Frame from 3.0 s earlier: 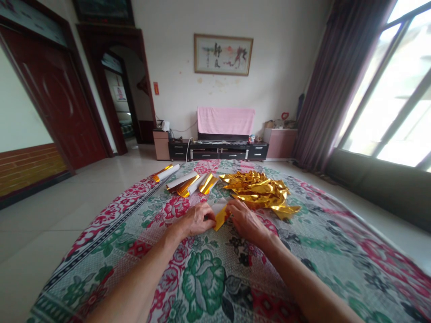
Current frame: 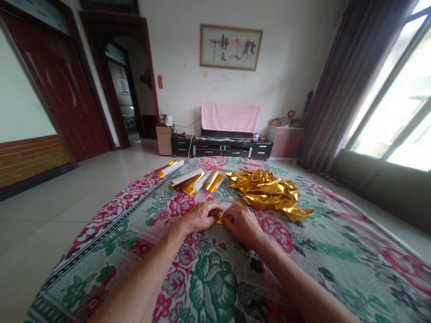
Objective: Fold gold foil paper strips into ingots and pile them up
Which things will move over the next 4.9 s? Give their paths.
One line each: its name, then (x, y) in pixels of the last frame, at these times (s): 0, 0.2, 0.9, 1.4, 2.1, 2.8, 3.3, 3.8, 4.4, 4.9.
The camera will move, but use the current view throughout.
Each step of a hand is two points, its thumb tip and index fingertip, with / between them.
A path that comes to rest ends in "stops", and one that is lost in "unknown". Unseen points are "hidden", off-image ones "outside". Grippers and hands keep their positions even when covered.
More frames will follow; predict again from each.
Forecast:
left hand: (214, 219)/(223, 213) (216, 218)/(224, 213) (217, 220)/(224, 213) (217, 220)/(224, 214) (214, 215)/(223, 213) (219, 218)/(224, 214) (219, 219)/(224, 214) (219, 220)/(224, 214) (220, 220)/(224, 214) (221, 220)/(225, 223)
right hand: (226, 217)/(226, 221) (226, 217)/(226, 221) (228, 218)/(230, 223) (228, 218)/(230, 223) (228, 218)/(229, 223) (228, 217)/(230, 223) (229, 217)/(229, 222) (233, 219)/(232, 222) (227, 221)/(228, 220) (241, 220)/(234, 222)

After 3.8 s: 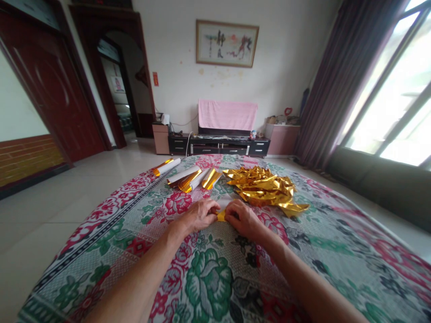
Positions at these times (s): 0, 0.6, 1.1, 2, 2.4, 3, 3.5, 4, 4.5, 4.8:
gold foil paper piece: (221, 214) (220, 214) (225, 213) (221, 213) (223, 217) (226, 219) (226, 214) (228, 218) (228, 218) (228, 214)
left hand: (215, 216)/(220, 210) (216, 217)/(221, 211) (217, 217)/(222, 220) (217, 213)/(216, 213) (218, 210)/(218, 215) (223, 223)/(220, 217) (224, 219)/(220, 217) (222, 221)/(226, 225) (222, 223)/(226, 226) (226, 220)/(225, 225)
right hand: (230, 215)/(228, 219) (224, 218)/(224, 216) (237, 216)/(230, 219) (228, 219)/(227, 224) (233, 215)/(227, 219) (239, 221)/(233, 222) (239, 226)/(234, 225) (241, 223)/(234, 221) (237, 223)/(235, 217) (236, 223)/(233, 217)

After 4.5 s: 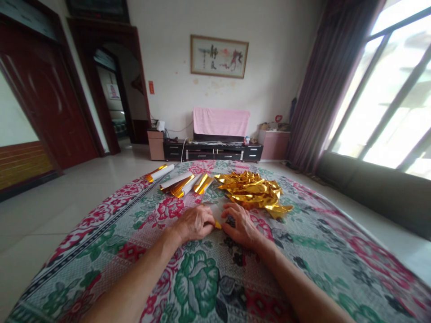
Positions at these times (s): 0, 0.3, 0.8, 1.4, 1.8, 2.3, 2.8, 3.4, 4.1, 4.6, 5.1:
right hand: (226, 225)/(223, 219) (225, 225)/(223, 219) (225, 225)/(220, 219) (225, 225)/(220, 219) (224, 223)/(220, 219) (222, 224)/(220, 218) (223, 225)/(220, 218) (224, 225)/(218, 223) (218, 223)/(218, 223) (218, 223)/(217, 223) (226, 215)/(226, 213)

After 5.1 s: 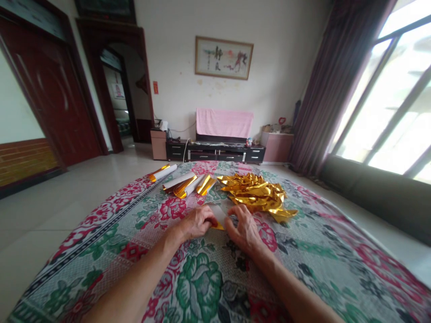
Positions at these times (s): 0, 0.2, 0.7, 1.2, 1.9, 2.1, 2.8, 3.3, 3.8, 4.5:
left hand: (210, 223)/(218, 227) (209, 223)/(218, 227) (210, 223)/(217, 226) (214, 224)/(217, 226) (200, 213)/(209, 212) (201, 215)/(209, 215) (208, 216)/(212, 220) (208, 216)/(212, 219) (208, 217)/(213, 219) (211, 211)/(214, 209)
right hand: (230, 219)/(229, 216) (234, 216)/(230, 214) (224, 223)/(220, 227) (223, 225)/(221, 227) (225, 225)/(222, 228) (232, 223)/(226, 225) (232, 224)/(227, 224) (228, 222)/(225, 223) (231, 219)/(231, 224) (233, 215)/(229, 219)

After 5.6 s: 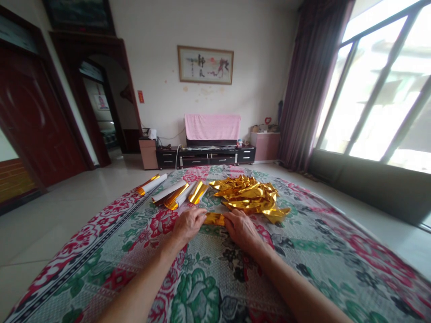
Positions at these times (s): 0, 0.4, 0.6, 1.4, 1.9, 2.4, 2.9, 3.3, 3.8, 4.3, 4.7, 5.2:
gold foil paper piece: (214, 218) (214, 219) (214, 221) (213, 221) (213, 220) (213, 220) (215, 226) (216, 230) stops
left hand: (204, 216)/(206, 212) (205, 216)/(204, 217) (205, 217)/(204, 218) (205, 218)/(210, 221) (210, 222)/(209, 227) (210, 216)/(207, 222) (210, 218)/(212, 223) (214, 221)/(214, 228) (210, 223)/(206, 230) (206, 227)/(211, 228) (198, 229)/(211, 222) (214, 222)/(209, 232)
right hand: (226, 219)/(226, 224) (226, 219)/(225, 221) (226, 220)/(225, 221) (223, 223)/(218, 226) (220, 224)/(218, 228) (220, 220)/(220, 225) (224, 219)/(223, 227) (225, 220)/(222, 226) (224, 224)/(224, 231) (224, 224)/(225, 234) (224, 224)/(222, 232) (224, 222)/(222, 229)

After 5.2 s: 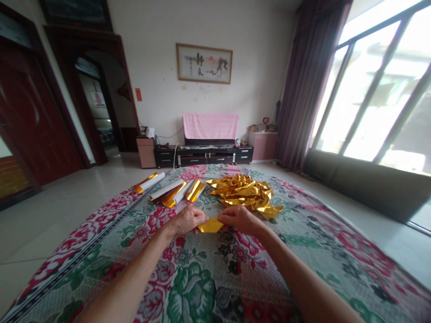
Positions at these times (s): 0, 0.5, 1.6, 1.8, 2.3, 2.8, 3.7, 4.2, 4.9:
gold foil paper piece: (211, 226) (214, 215) (212, 208) (212, 208) (210, 207) (211, 207) (213, 209) stops
left hand: (210, 218)/(205, 227) (208, 211)/(207, 220) (206, 212)/(207, 203) (206, 214)/(207, 204) (202, 210)/(207, 203) (206, 210)/(207, 202) (207, 213)/(212, 207) (209, 213)/(213, 208) (206, 215)/(210, 207)
right hand: (220, 219)/(218, 225) (226, 206)/(219, 207) (222, 211)/(217, 212) (222, 209)/(218, 212) (220, 208)/(218, 203) (220, 208)/(215, 206) (222, 214)/(215, 211) stops

